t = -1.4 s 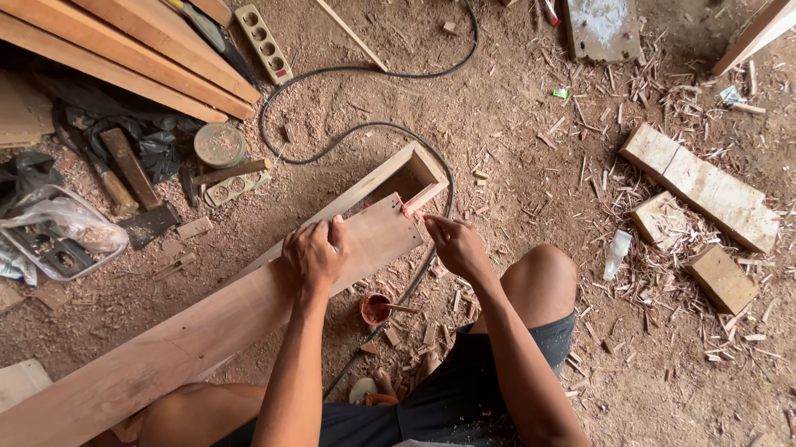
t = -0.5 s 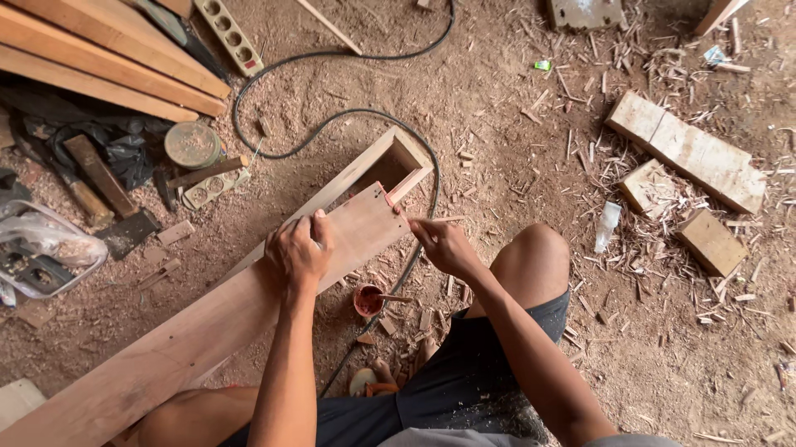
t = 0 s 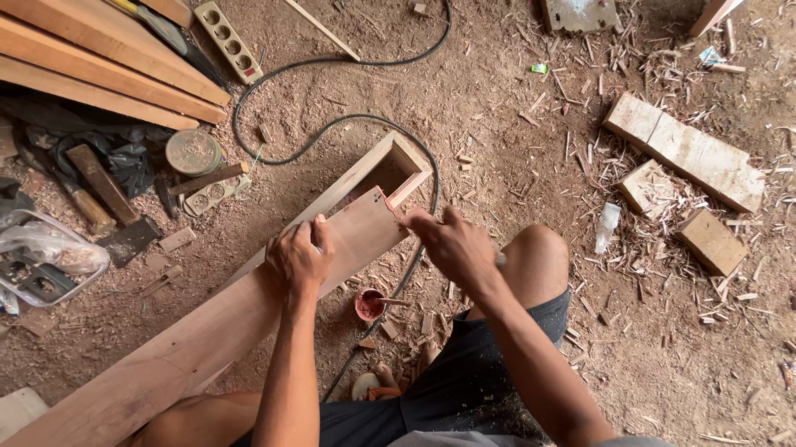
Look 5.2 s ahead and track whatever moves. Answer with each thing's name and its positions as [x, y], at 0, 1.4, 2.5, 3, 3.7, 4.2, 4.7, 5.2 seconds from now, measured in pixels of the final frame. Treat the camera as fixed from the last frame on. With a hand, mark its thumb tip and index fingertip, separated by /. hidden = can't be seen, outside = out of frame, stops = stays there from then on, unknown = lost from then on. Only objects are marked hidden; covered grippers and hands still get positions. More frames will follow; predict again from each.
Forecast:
long wooden frame with wide plank sides: [201, 340] [198, 342] [214, 336] [224, 331] [225, 327] [217, 335] [163, 370] [147, 383]
putty knife with dark handle: [450, 238] [438, 233] [459, 254] [446, 244] [439, 252] [473, 239] [420, 214] [427, 261]
left hand: [316, 217]/[317, 235] [314, 216]/[316, 235] [320, 215]/[319, 233] [320, 216]/[321, 234] [322, 214]/[320, 234] [325, 215]/[324, 230] [298, 231]/[303, 240] [283, 239]/[289, 252]
right hand: [418, 229]/[414, 221] [425, 228]/[420, 220] [433, 243]/[427, 232] [437, 238]/[430, 236] [431, 246]/[423, 247] [441, 224]/[437, 224] [397, 207]/[373, 204] [412, 257]/[383, 250]

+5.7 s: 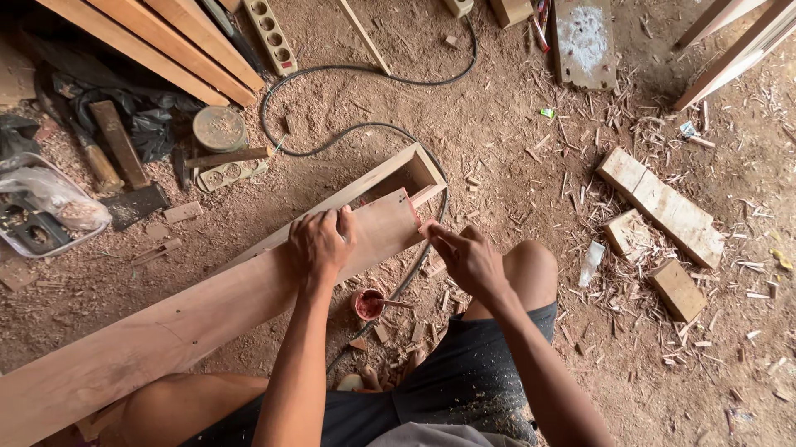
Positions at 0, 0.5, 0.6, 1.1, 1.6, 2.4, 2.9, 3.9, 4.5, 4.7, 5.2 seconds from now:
long wooden frame with wide plank sides: [197, 318] [200, 317] [198, 321] [194, 325] [196, 320] [194, 322] [210, 315] [333, 260] [330, 271] [326, 273] [322, 273]
putty knife with dark handle: [453, 246] [460, 261] [469, 267] [454, 216] [444, 225] [449, 232] [447, 209] [491, 186] [498, 190] [487, 184] [489, 179]
left hand: [343, 206]/[340, 220] [345, 208]/[343, 224] [344, 209]/[341, 223] [342, 212]/[340, 223] [342, 209]/[340, 219] [341, 210]/[338, 223] [343, 211]/[339, 231] [396, 189]/[386, 206] [391, 197]/[384, 221] stops
right hand: [436, 242]/[431, 227] [445, 244]/[424, 234] [440, 249]/[428, 242] [415, 201]/[409, 200] [413, 216]/[407, 201] [413, 213]/[402, 206] [427, 202]/[421, 198] [486, 193]/[460, 183] [487, 194]/[469, 181] [474, 191]/[456, 177] [478, 184]/[459, 166]

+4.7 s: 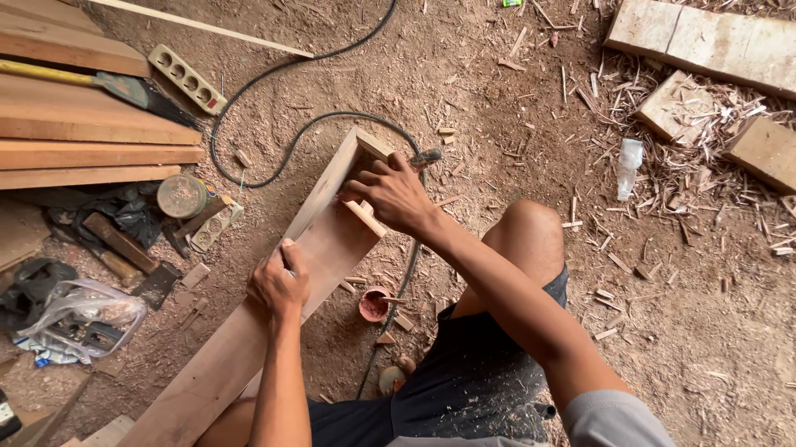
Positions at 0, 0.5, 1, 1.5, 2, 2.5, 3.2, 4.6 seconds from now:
long wooden frame with wide plank sides: [234, 350] [226, 354] [219, 356] [216, 358] [172, 390] [134, 432] outside [192, 386]
putty knife with dark handle: [392, 176] [387, 173] [377, 173] [408, 193] [388, 212] [322, 229] [344, 296] [461, 306]
left hand: [286, 243]/[294, 264] [279, 243]/[288, 262] [274, 244]/[282, 262] [273, 245]/[283, 268] [249, 255]/[263, 270] [218, 287]/[237, 302] [180, 333]/[190, 325] [258, 369]/[234, 363]
right hand: [378, 192]/[351, 185] [375, 185]/[345, 174] [363, 194]/[336, 180] [388, 210]/[364, 209] [374, 218]/[343, 212] [301, 240]/[300, 232] [318, 300]/[319, 277] [464, 276]/[448, 290]

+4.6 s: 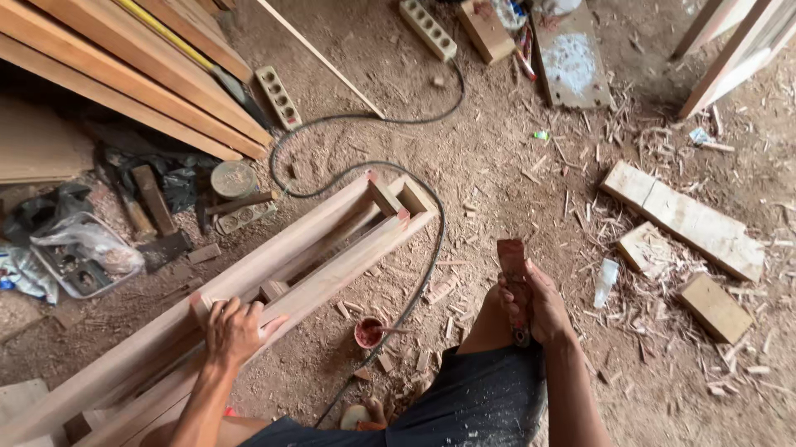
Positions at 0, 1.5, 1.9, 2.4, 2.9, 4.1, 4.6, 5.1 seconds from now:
long wooden frame with wide plank sides: [218, 317] [188, 346] [243, 309] [354, 248] [311, 254] [324, 248] [318, 251] [313, 255]
putty knife with dark handle: [516, 288] [477, 273] [494, 259] [489, 241] [429, 234] [464, 232] [449, 219] [452, 222]
left hand: [284, 323]/[261, 312] [231, 359]/[230, 301] [248, 343]/[246, 285] [423, 264]/[399, 209] [400, 257]/[382, 208] [409, 258]/[390, 204] [409, 258]/[389, 204] [404, 262]/[384, 209]
right hand: [527, 262]/[508, 274] [487, 249]/[472, 257] [501, 239]/[485, 250] [489, 237]/[479, 228] [426, 250]/[432, 216] [462, 225]/[454, 209] [430, 219]/[428, 214] [441, 215]/[432, 210]

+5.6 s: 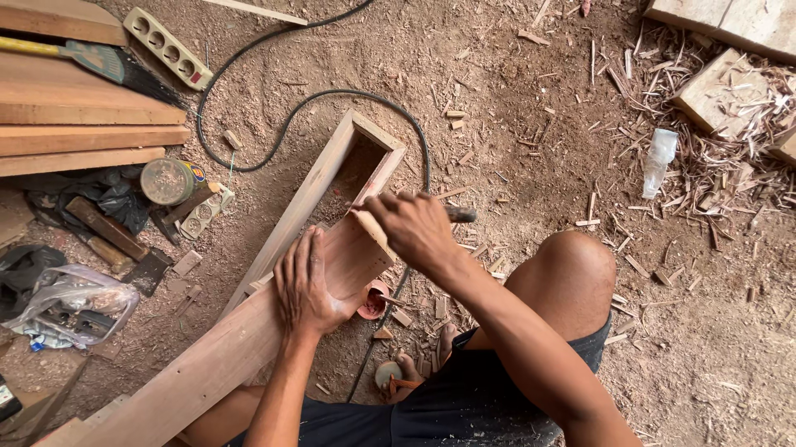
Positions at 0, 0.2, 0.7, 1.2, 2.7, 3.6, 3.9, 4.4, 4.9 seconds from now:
long wooden frame with wide plank sides: [230, 350] [231, 352] [222, 360] [222, 364] [219, 372] [217, 381] stops
putty knife with dark handle: [414, 211] [428, 218] [397, 258] [386, 283] [409, 276] [414, 286] [407, 289] [412, 293] [417, 280]
left hand: [367, 286]/[314, 228] [368, 289]/[315, 230] [364, 291]/[311, 234] [362, 291]/[311, 237] [360, 297]/[310, 241] [363, 306]/[310, 246] [362, 306]/[309, 247] [364, 312]/[312, 250] [365, 313]/[312, 251]
right hand: [391, 204]/[381, 203] [415, 215]/[384, 212] [402, 261]/[385, 233] [381, 275]/[383, 277] [405, 277]/[382, 261] [402, 295]/[391, 266] [411, 295]/[388, 268] [400, 301]/[388, 271] [411, 281]/[394, 262]

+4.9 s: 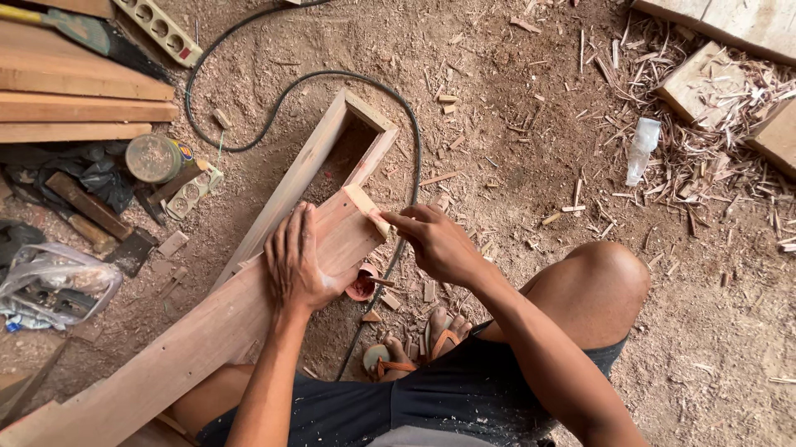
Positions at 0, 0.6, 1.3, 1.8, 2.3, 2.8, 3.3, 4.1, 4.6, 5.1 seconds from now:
long wooden frame with wide plank sides: [214, 329] [209, 327] [206, 329] [205, 327] [200, 328] [197, 324] [193, 322] [195, 322] [193, 334] [186, 364]
putty knife with dark handle: [405, 233] [409, 244] [416, 246] [444, 248] [425, 242] [399, 247] [381, 270] [405, 254] [394, 269] [395, 295]
left hand: [355, 269]/[305, 205] [354, 263]/[302, 202] [351, 266]/[300, 204] [347, 265]/[298, 202] [352, 267]/[296, 204] [342, 265]/[291, 201] [344, 264]/[290, 201] [342, 265]/[290, 202] [342, 271]/[290, 208] [342, 276]/[290, 217]
right hand: [400, 233]/[384, 217] [403, 249]/[389, 229] [421, 248]/[392, 227] [408, 245]/[391, 242] [403, 238]/[390, 220] [386, 248]/[380, 222] [383, 281]/[355, 254] [405, 254]/[387, 231] [389, 277]/[378, 248] [397, 299]/[378, 280]

